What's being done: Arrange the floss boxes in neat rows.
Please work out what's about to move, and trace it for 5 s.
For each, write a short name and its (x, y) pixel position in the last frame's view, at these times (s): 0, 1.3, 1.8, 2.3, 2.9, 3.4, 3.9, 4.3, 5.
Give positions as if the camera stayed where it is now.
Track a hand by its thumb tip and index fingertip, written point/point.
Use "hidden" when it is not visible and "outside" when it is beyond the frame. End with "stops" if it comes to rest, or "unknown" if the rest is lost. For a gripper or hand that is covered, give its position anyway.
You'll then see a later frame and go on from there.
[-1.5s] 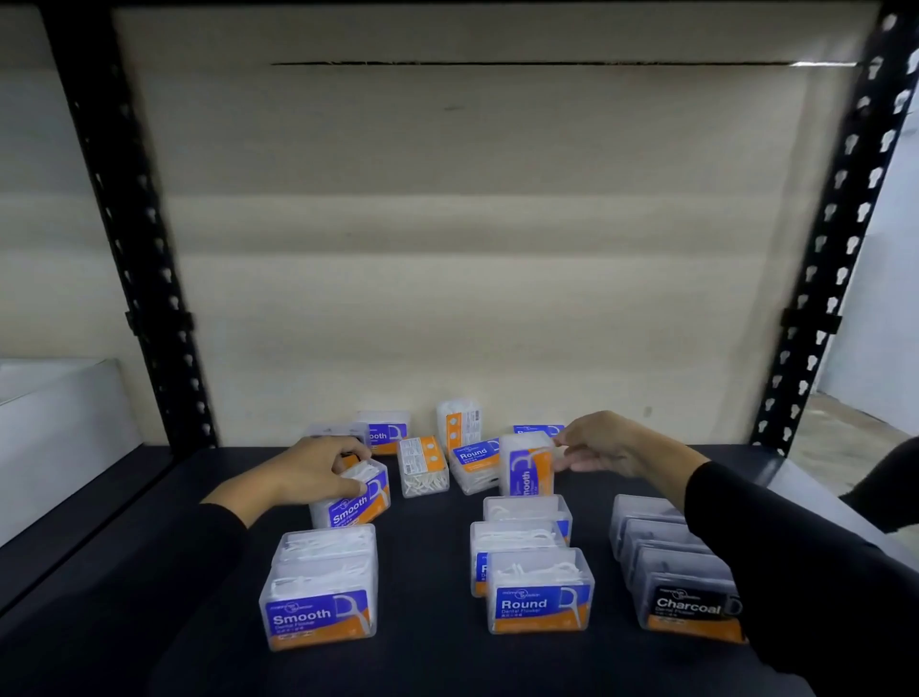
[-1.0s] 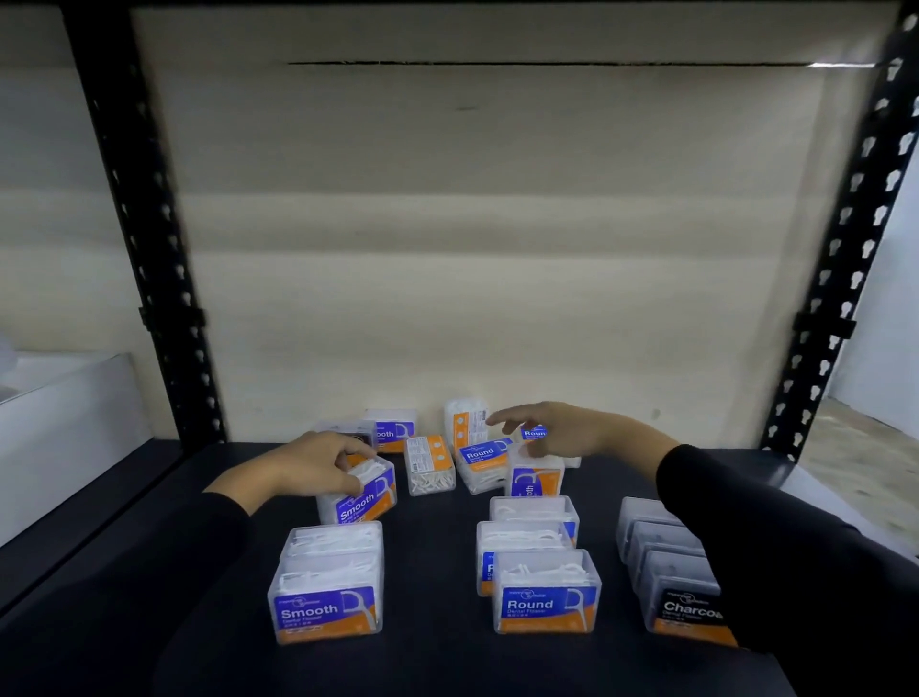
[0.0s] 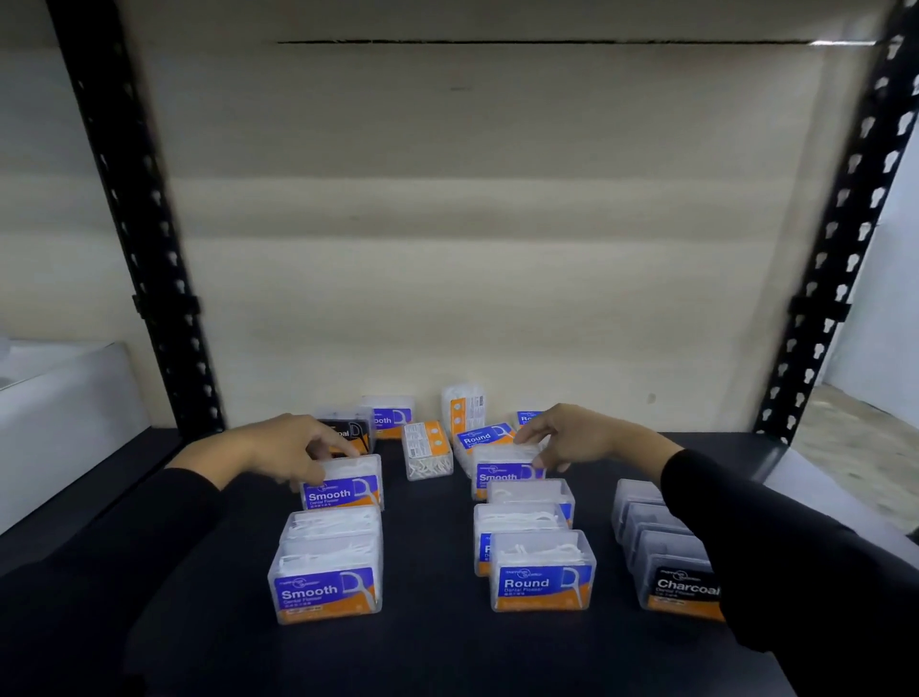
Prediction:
Smooth floss box: (342, 487) (176, 586) (202, 590) (212, 590) (202, 586) hidden hidden hidden hidden
Smooth floss box: (508, 470) (237, 525) (226, 540) (239, 536) (224, 537) hidden hidden hidden hidden
Round floss box: (482, 441) (482, 441) (482, 441) (482, 441) (482, 441) (482, 447) (499, 460) (508, 456) (525, 458)
Round floss box: (427, 448) (427, 448) (427, 448) (427, 448) (427, 448) (436, 457) (420, 475) (409, 459) (425, 462)
left hand: (323, 478)/(360, 454) (156, 580)/(212, 530) (187, 584)/(231, 499) (219, 596)/(257, 489) (317, 490)/(334, 439) (431, 474)/(453, 427) (422, 497)/(444, 455) (407, 437)/(423, 417) (424, 462)/(433, 419)
right hand: (534, 465)/(517, 442) (260, 515)/(257, 495) (251, 533)/(255, 501) (310, 600)/(326, 509) (368, 474)/(371, 443) (505, 468)/(483, 414) (507, 478)/(498, 433) (515, 476)/(515, 432) (541, 455)/(533, 429)

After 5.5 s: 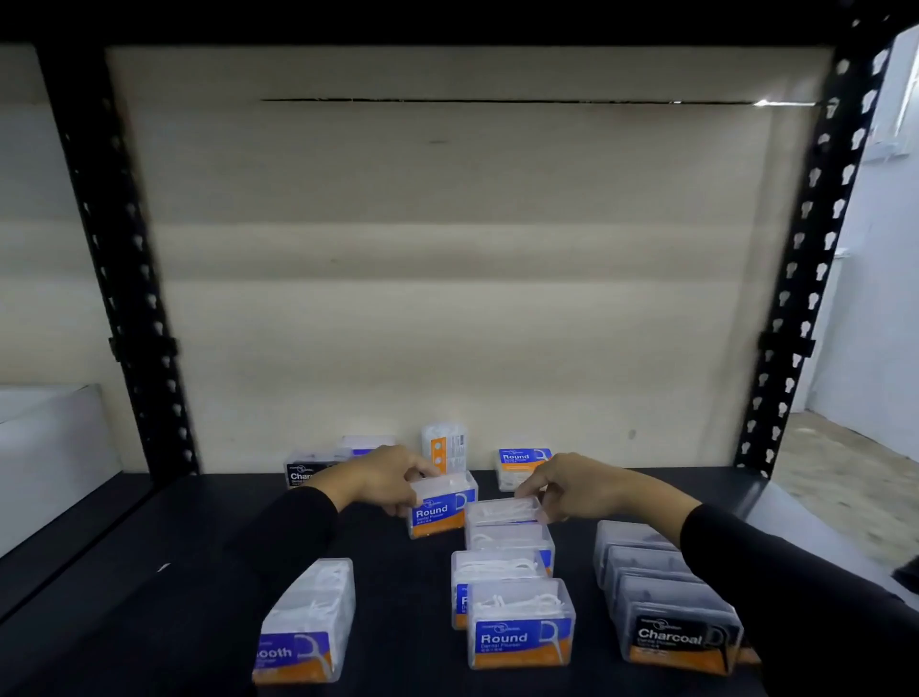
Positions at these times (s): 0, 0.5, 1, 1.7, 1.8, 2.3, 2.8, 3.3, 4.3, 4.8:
Smooth floss box: (445, 447) (445, 447) (449, 453) (440, 467) (441, 470) (453, 474) (476, 465) (488, 448) (449, 471) (343, 539)
Round floss box: (441, 504) (490, 495) stops
Round floss box: (524, 466) (524, 466) (522, 464) (550, 477) (553, 477) (560, 478) (552, 486) (498, 471) (488, 475) (486, 479)
left hand: (418, 502)/(439, 472) (449, 508)/(490, 485) (442, 446)/(446, 424) (423, 465)/(435, 439) (425, 472)/(439, 438) (433, 478)/(442, 444) (457, 466)/(462, 437) (467, 440)/(485, 427) (432, 464)/(441, 452) (310, 525)/(356, 504)
right hand: (541, 515)/(515, 501) (560, 511)/(533, 505) (537, 484)/(526, 446) (551, 472)/(555, 463) (553, 467)/(558, 462) (565, 502)/(559, 449) (568, 484)/(559, 459) (515, 457)/(508, 459) (520, 462)/(490, 466) (517, 466)/(488, 467)

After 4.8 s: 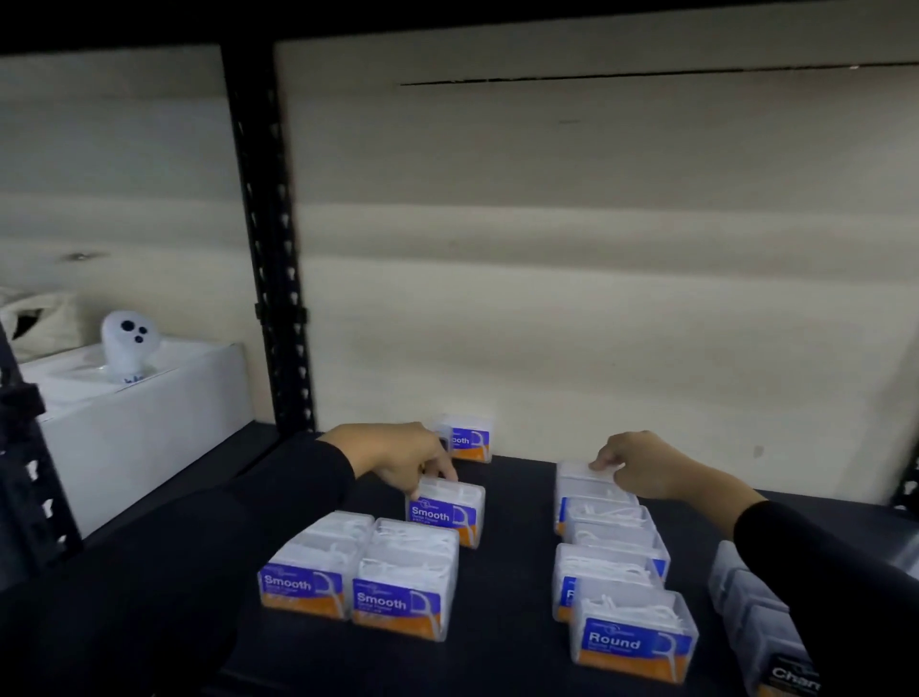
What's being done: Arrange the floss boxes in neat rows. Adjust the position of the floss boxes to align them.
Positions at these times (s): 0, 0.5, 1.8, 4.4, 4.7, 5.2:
Smooth floss box: (304, 581) (304, 581) (304, 581) (304, 581) (304, 581) (323, 577)
Smooth floss box: (324, 545) (324, 545) (324, 545) (324, 545) (324, 545) (341, 531)
Smooth floss box: (445, 512) (424, 516) stops
Smooth floss box: (467, 443) (467, 443) (439, 477) hidden (349, 509) (349, 509)
Charcoal floss box: (426, 446) (431, 450) (414, 448) (902, 576) stops
left hand: (417, 493)/(458, 480) (406, 469)/(440, 461) (403, 419)/(413, 407) unknown
right hand: (625, 468)/(591, 464) (621, 461)/(590, 463) (439, 448)/(446, 440) unknown

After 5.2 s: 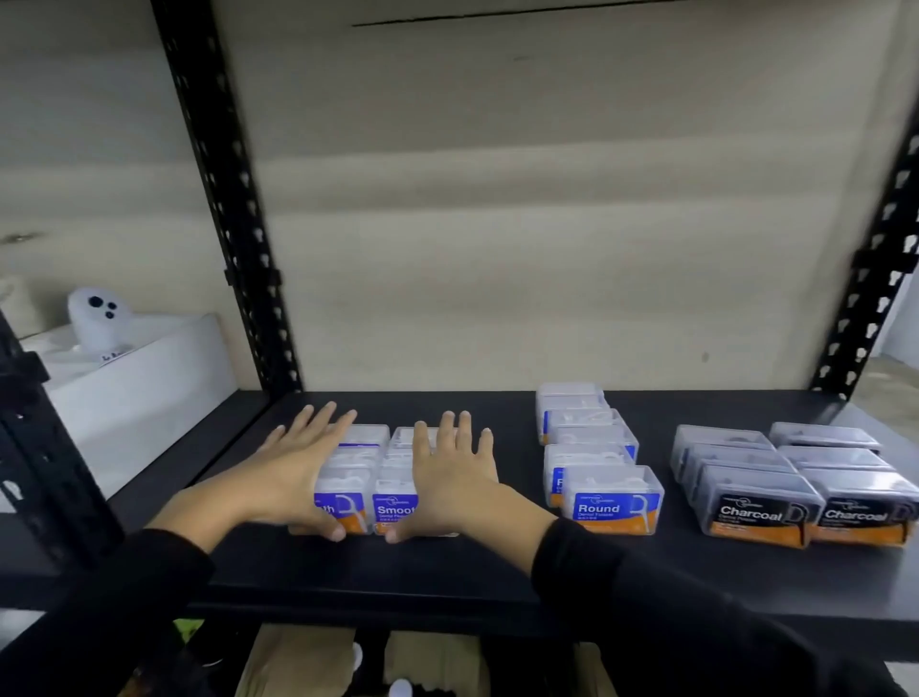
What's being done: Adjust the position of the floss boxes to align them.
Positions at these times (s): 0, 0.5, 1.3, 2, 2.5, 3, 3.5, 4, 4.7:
Smooth floss box: (342, 503) (340, 498) (325, 465) (320, 453) (319, 451) (322, 452) (306, 452) stops
Smooth floss box: (352, 463) (353, 455) (337, 428) (334, 420) (333, 419) (337, 421) (318, 421) stops
Smooth floss box: (405, 504) (398, 499) (371, 465) (366, 456) (364, 456) (364, 455) (395, 444) stops
Smooth floss box: (404, 463) (399, 454) (373, 428) (368, 421) (366, 420) (367, 420) (406, 412) stops
Smooth floss box: (408, 437) (405, 434) (380, 410) (375, 406) (374, 405) (374, 405) (396, 404) stops
Smooth floss box: (360, 437) (361, 433) (344, 409) (342, 404) (341, 403) (345, 404) (331, 402) stops
Round floss box: (612, 503) (612, 503) (612, 503) (612, 503) (612, 503) (612, 503) (612, 503) (606, 501) (530, 498)
Round floss box: (584, 464) (584, 464) (584, 464) (584, 464) (584, 464) (584, 464) (590, 465) (595, 466) (527, 456)
left hand: (348, 535)/(351, 402) (345, 525)/(361, 415) (322, 482)/(342, 391) (344, 482)/(341, 390) (343, 482)/(342, 391) (348, 475)/(341, 385) (500, 452)/(510, 408) (623, 520)/(583, 422) (536, 494)/(525, 421)
right hand: (387, 536)/(419, 417) (388, 526)/(418, 421) (359, 486)/(390, 400) (354, 478)/(387, 394) (356, 476)/(387, 393) (356, 477)/(384, 392) (503, 438)/(501, 395) (603, 483)/(622, 445) (579, 441)/(590, 388)

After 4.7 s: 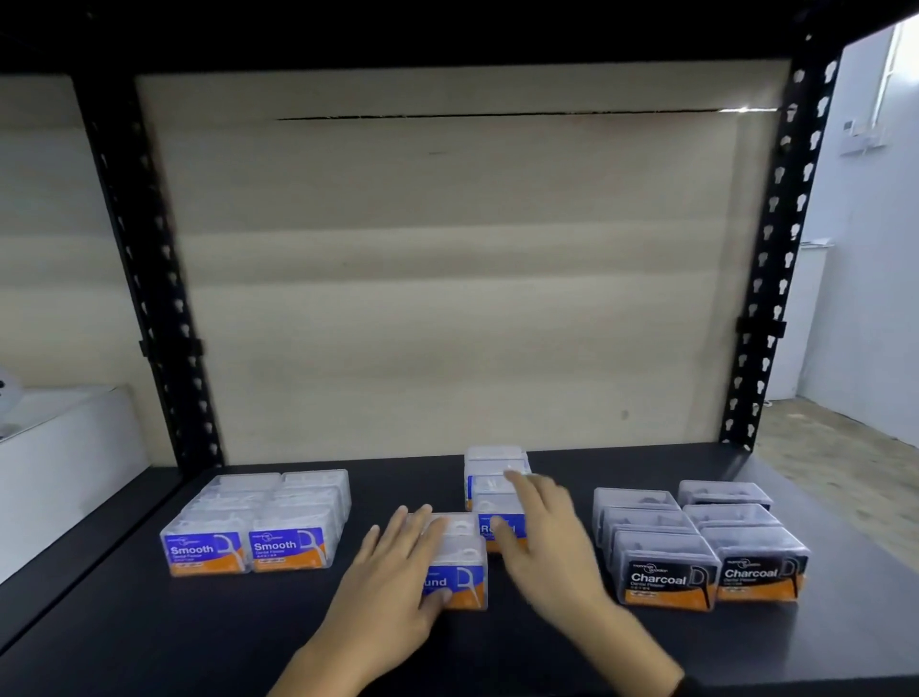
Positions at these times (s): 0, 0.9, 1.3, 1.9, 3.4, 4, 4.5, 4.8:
Round floss box: (449, 578) (433, 547) (434, 545) (424, 546) (424, 546) (425, 551) (431, 546) (430, 545)
Round floss box: (448, 530) (437, 515) (437, 514) (426, 505) (426, 505) (431, 503) (439, 502) (439, 501)
Round floss box: (504, 523) (502, 541) (501, 540) (507, 540) (507, 540) (506, 542) (494, 542) (489, 539)
Round floss box: (498, 490) (495, 502) (493, 501) (501, 500) (501, 500) (492, 499) (484, 499) (479, 498)
Round floss box: (497, 469) (497, 469) (497, 469) (497, 469) (491, 478) (485, 478) (480, 477) (477, 476)
Round floss box: (495, 454) (495, 454) (495, 454) (495, 454) (425, 481) (436, 479) stops
left hand: (453, 574)/(443, 495) (431, 543)/(431, 475) (439, 553)/(435, 476) (458, 442)/(464, 423) (395, 485)/(419, 468) (455, 548)/(437, 452) (451, 558)/(443, 464) (447, 556)/(440, 463)
right hand: (493, 515)/(505, 458) (517, 536)/(499, 479) (505, 544)/(501, 474) (512, 441)/(523, 419) (510, 466)/(497, 470) (478, 537)/(486, 454) (482, 558)/(487, 461) (479, 556)/(483, 460)

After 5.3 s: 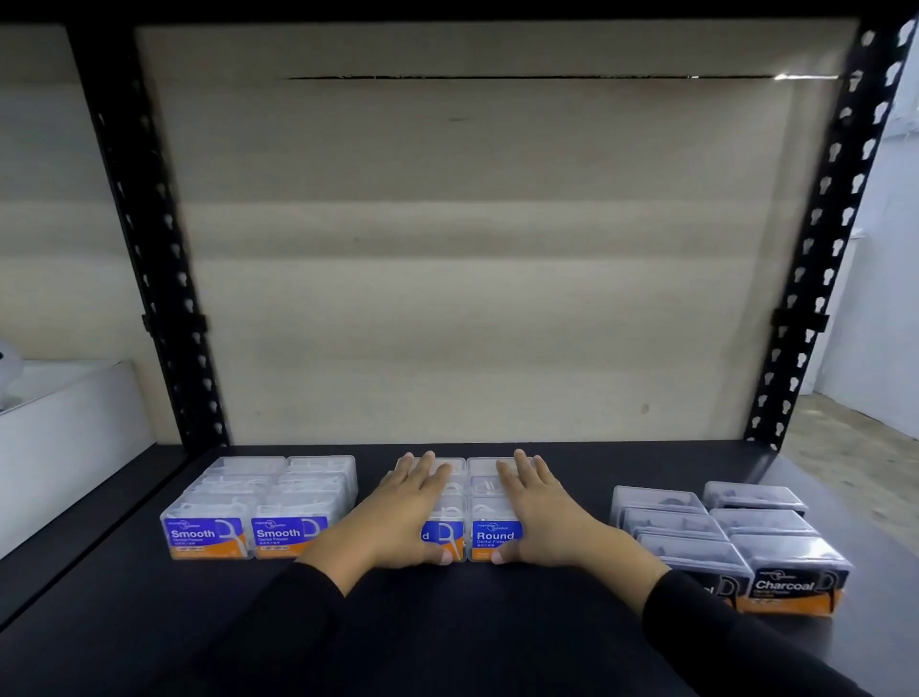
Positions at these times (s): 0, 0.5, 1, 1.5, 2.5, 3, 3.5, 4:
Round floss box: (437, 536) (410, 531) stops
Round floss box: (448, 492) (420, 487) stops
Round floss box: (500, 533) (520, 535) stops
Round floss box: (490, 467) (514, 468) stops
Round floss box: (449, 467) (428, 467) stops
Charcoal floss box: (752, 497) (752, 497) (752, 497) (745, 499) (699, 483) (681, 469) stops
Charcoal floss box: (704, 576) (704, 576) outside (871, 614) (793, 572) (748, 537) (742, 533) (747, 539)
Charcoal floss box: (684, 540) (684, 540) (679, 543) (676, 539) (652, 515) (638, 498) stops
Charcoal floss box: (671, 520) (671, 520) (671, 522) (670, 520) (645, 498) (632, 482) stops
Charcoal floss box: (656, 499) (656, 499) (685, 504) (679, 502) (650, 481) (635, 466) stops
Charcoal floss box: (793, 578) (793, 578) (793, 578) (800, 581) (751, 556) (726, 536) stops
Charcoal floss box: (773, 536) (773, 536) (773, 536) (773, 539) (724, 518) (703, 501) stops
Charcoal floss box: (761, 520) (761, 520) (761, 520) (758, 520) (711, 501) (691, 485) stops
left hand: (453, 552)/(450, 456) (546, 543)/(539, 454) (716, 597)/(673, 470) (718, 602)/(672, 478) (680, 576)/(638, 464) (658, 550)/(624, 451) stops
right hand: (488, 552)/(494, 452) (532, 557)/(531, 459) (780, 484)/(783, 446) (753, 475)/(732, 479) (737, 586)/(694, 464) (714, 562)/(679, 453) stops

